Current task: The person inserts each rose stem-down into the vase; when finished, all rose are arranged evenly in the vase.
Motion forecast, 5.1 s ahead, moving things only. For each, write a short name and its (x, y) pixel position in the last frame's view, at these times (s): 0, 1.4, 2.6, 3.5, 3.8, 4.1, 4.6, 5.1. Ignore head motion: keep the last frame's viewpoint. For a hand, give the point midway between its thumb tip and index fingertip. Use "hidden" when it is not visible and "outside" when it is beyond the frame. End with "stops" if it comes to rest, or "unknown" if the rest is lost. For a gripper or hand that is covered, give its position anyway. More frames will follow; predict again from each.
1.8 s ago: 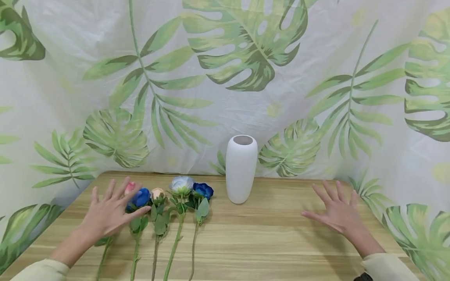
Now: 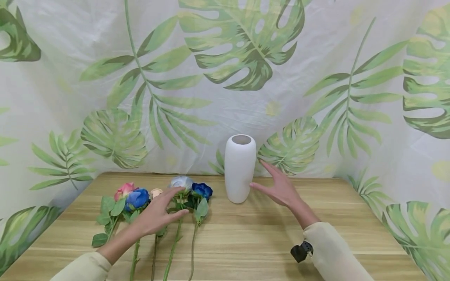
dark blue rose: (198, 222) (198, 221) (199, 203) (200, 185) (196, 180) (196, 173) (194, 162) (197, 155)
left hand: (179, 197) (190, 228) (190, 216) (191, 201) (190, 194) (191, 186) (190, 175) (192, 165)
right hand: (247, 171) (237, 153) stops

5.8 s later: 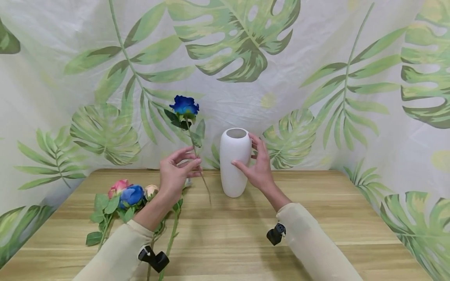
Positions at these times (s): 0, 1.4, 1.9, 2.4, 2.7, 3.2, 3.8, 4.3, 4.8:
dark blue rose: (193, 145) (193, 139) (189, 140) (191, 134) (190, 127) (181, 114) (176, 104) (170, 100) (168, 95)
left hand: (189, 152) (190, 150) (188, 147) (190, 145) (190, 139) (187, 129) (189, 122) (188, 117) (186, 111)

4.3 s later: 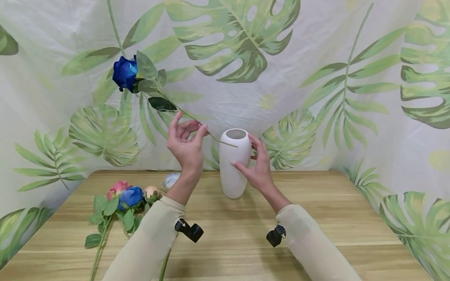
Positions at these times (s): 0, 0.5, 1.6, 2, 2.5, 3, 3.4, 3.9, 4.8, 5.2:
dark blue rose: (169, 101) (167, 96) (186, 94) (202, 100) (205, 102) (209, 102) (214, 104) (214, 105) (220, 111) (226, 111)
left hand: (187, 118) (185, 112) (201, 114) (209, 117) (211, 119) (213, 119) (216, 119) (213, 118) (218, 122) (221, 124)

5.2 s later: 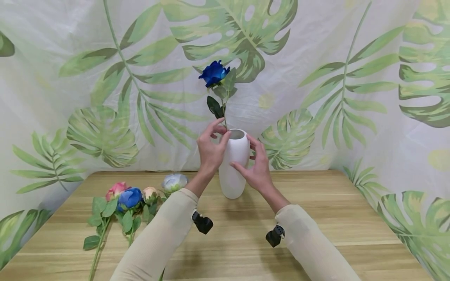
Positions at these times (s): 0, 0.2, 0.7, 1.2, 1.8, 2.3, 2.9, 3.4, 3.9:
dark blue rose: (224, 112) (226, 111) (229, 117) (234, 131) (230, 130) stops
pale blue-white rose: (174, 183) (174, 183) (174, 183) (174, 183) (174, 183) (174, 183) (174, 183) (174, 183) (173, 225)
left hand: (220, 125) (221, 125) (222, 128) (221, 133) (210, 140) (193, 161) (176, 192) (167, 209) (172, 219)

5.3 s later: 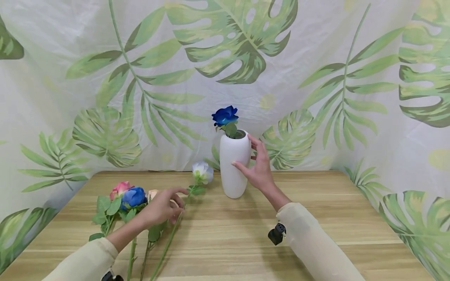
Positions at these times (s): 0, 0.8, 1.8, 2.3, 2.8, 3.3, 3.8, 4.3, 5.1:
pale blue-white rose: (182, 212) (185, 202) (182, 197) (180, 195) (171, 189) (180, 184) (185, 186) (184, 183) (191, 158)
left hand: (180, 201) (184, 192) (181, 183) (178, 180) (175, 179) (176, 179) (180, 182) (182, 179) (184, 171)

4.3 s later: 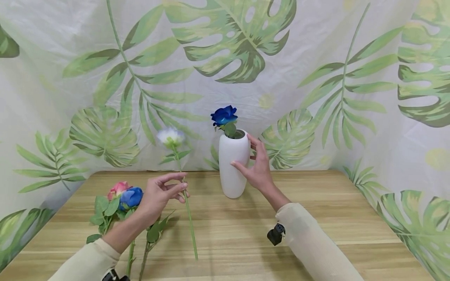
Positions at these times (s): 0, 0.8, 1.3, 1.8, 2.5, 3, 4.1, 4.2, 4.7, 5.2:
pale blue-white rose: (184, 183) (190, 158) (185, 144) (187, 134) (186, 123) (185, 122) (167, 99) (168, 99) (163, 96) (162, 91)
left hand: (181, 179) (183, 171) (183, 165) (186, 149) (187, 131) (189, 130) (181, 115) (181, 114) (180, 111) (185, 108)

